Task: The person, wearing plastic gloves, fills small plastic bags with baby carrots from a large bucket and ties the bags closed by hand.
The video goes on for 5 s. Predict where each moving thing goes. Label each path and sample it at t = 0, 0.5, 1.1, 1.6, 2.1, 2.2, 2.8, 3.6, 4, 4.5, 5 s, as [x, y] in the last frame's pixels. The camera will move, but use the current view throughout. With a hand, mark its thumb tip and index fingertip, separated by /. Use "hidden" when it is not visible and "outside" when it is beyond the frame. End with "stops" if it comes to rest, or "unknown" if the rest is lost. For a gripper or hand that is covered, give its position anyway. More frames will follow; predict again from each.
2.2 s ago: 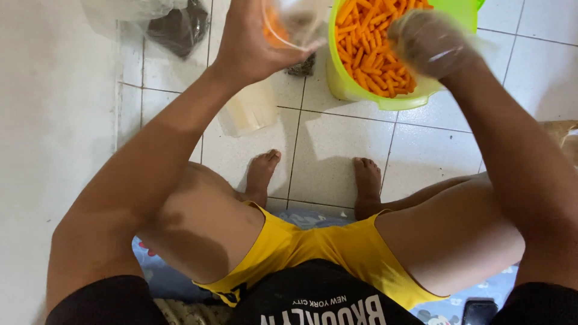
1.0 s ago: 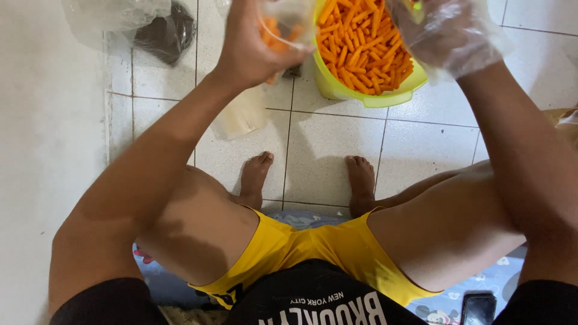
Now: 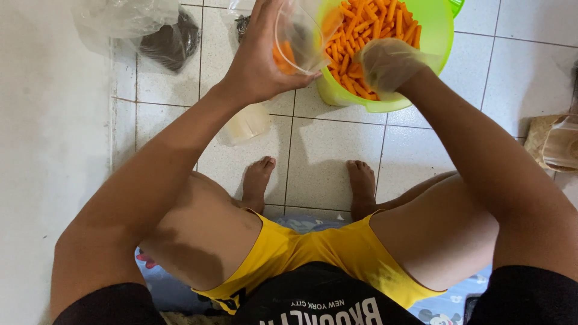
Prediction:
clear plastic zip bag of orange sticks: [302, 41] [305, 40] [317, 49] [319, 51] [311, 39] [312, 40] [310, 43] [311, 37] [316, 45] stops
left hand: [317, 77]/outside [314, 76]/outside [320, 85]/[310, 2] [321, 91]/[312, 8] [313, 78]/outside [314, 77]/outside [307, 81]/outside [309, 79]/outside [313, 85]/[308, 0] stops
right hand: [375, 69]/[381, 71] [394, 18]/[371, 20] [360, 40]/[334, 33] [355, 45]/[335, 52] [396, 54]/[378, 31] [386, 61]/[388, 61] [379, 80]/[387, 78] [361, 13]/[363, 15] [348, 35]/[351, 11] [375, 63]/[370, 33] [374, 74]/[381, 69]

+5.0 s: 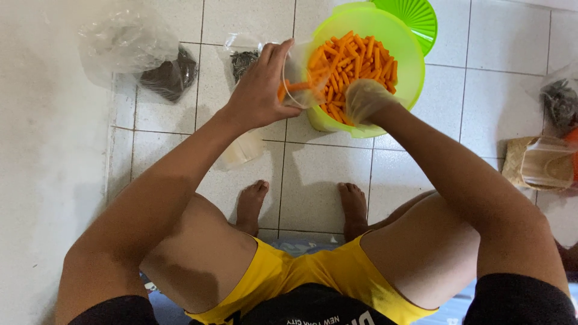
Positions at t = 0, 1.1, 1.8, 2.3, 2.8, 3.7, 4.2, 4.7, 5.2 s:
clear plastic zip bag of orange sticks: [302, 78] [302, 76] [299, 77] [283, 70] [260, 53] [259, 54] [274, 59] [276, 62] [278, 67]
left hand: [300, 112]/[291, 41] [299, 113]/[291, 39] [302, 108]/[290, 38] [302, 92]/[283, 35] [282, 61]/[236, 1] [285, 64]/[247, 9] [293, 81]/[264, 17] [290, 88]/[268, 20] [293, 88]/[273, 19]
right hand: [357, 103]/[364, 98] [372, 74]/[382, 71] [339, 63]/[337, 58] [370, 27]/[362, 16] [365, 81]/[370, 70] [358, 70]/[360, 73] [352, 71]/[348, 59] [348, 71]/[357, 78] [333, 112]/[342, 117]

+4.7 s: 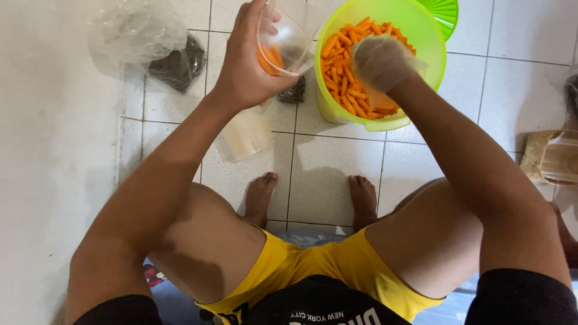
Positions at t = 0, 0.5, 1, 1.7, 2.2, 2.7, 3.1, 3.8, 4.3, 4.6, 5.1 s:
clear plastic zip bag of orange sticks: [282, 45] [284, 50] [287, 46] [288, 48] [304, 59] [267, 59] [290, 59] [304, 63] [306, 66] [310, 68] [278, 62]
lime green bucket of orange sticks: [379, 62] [374, 63] [361, 72] [349, 89] stops
orange stick: hidden hidden hidden [359, 28] [305, 57] hidden hidden hidden hidden hidden hidden
left hand: [297, 73]/outside [301, 73]/outside [304, 76]/outside [309, 78]/outside [326, 95]/[294, 8] [260, 24]/[245, 1] [314, 88]/[277, 7] [322, 95]/[295, 17] [320, 96]/[294, 17] [322, 94]/[301, 27] [295, 45]/[287, 17]
right hand: [360, 54]/[370, 61] [343, 98]/[353, 104] [340, 132]/[346, 128] [362, 32]/[363, 29] [332, 53]/[336, 24] [386, 39]/[386, 45] [361, 59]/[351, 48] [353, 58]/[352, 53] [365, 36]/[363, 32] [356, 52]/[346, 34] [375, 17]/[386, 23]

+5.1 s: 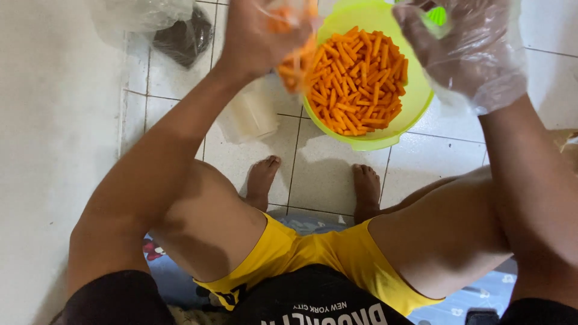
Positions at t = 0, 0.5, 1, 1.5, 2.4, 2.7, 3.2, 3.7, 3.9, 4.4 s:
clear plastic zip bag of orange sticks: [294, 41] [267, 43] [310, 47] [306, 36] [317, 46] [322, 47] [326, 55] [327, 58] [329, 57] [323, 45]
orange stick: hidden hidden hidden hidden hidden [387, 39] [390, 29] [361, 39] [358, 41] hidden
left hand: [313, 23]/outside [288, 44]/outside [329, 84]/outside [331, 66]/outside [321, 87]/outside [330, 82]/outside [331, 91]/outside [341, 96]/[325, 0] [334, 96]/[327, 1] [347, 76]/outside
right hand: outside/[410, 5] [403, 24]/[398, 8] [398, 32]/[393, 15] [402, 88]/[369, 36] [373, 54]/[384, 65] [377, 42]/[380, 34] [373, 32]/[380, 20] [363, 53]/[366, 24] [360, 52]/[362, 21] [401, 7]/[403, 4]

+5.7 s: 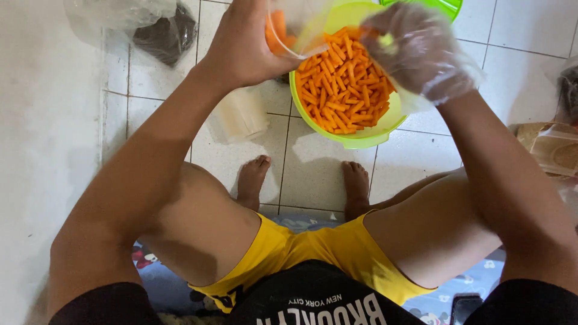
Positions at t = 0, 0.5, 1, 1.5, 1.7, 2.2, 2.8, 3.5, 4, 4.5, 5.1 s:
clear plastic zip bag of orange sticks: [291, 27] [316, 47] [316, 56] [314, 52] [311, 51] [275, 32] [301, 47] [308, 53] stops
left hand: [301, 58]/outside [316, 84]/outside [312, 96]/outside [308, 91]/outside [308, 85]/outside [295, 51]/outside [309, 83]/outside [315, 89]/outside [313, 90]/outside [313, 91]/[303, 1] [308, 93]/[303, 3]
right hand: [366, 34]/[367, 42] [364, 35]/[368, 19] [359, 45]/[357, 18] [365, 62]/[357, 46] [359, 86]/[371, 87] [352, 91]/[334, 72] [350, 88]/[365, 81] [354, 64]/[364, 67] [361, 67]/[355, 62] [357, 55]/[355, 52] [365, 28]/[363, 24]

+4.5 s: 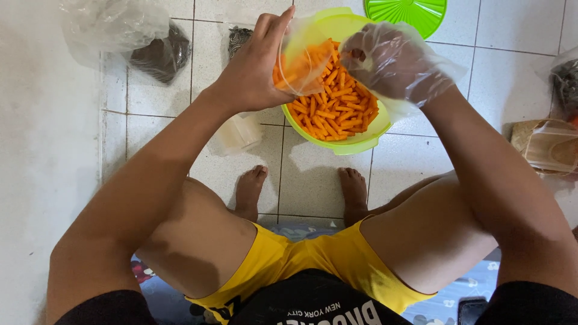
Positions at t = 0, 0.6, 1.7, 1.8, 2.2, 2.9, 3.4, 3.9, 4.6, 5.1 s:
clear plastic zip bag of orange sticks: [301, 60] [301, 63] [273, 45] [267, 46] [295, 48] [297, 50] [300, 53] [301, 55] [301, 55] [306, 66]
orange stick: hidden hidden hidden hidden hidden hidden hidden hidden [355, 25] [317, 49]
left hand: [307, 96]/[291, 9] [302, 97]/[291, 11] [296, 45]/outside [285, 36]/outside [316, 83]/outside [318, 87]/outside [318, 89]/outside [319, 94]/outside [319, 91]/outside [329, 104]/[303, 6]
right hand: [348, 58]/[347, 56] [352, 32]/[349, 28] [366, 54]/[358, 36] [365, 65]/[373, 55] [358, 79]/[371, 70] [358, 97]/[350, 79] [349, 96]/[347, 81] [340, 93]/[348, 87] [363, 35]/[361, 33] [331, 66]/[330, 65]

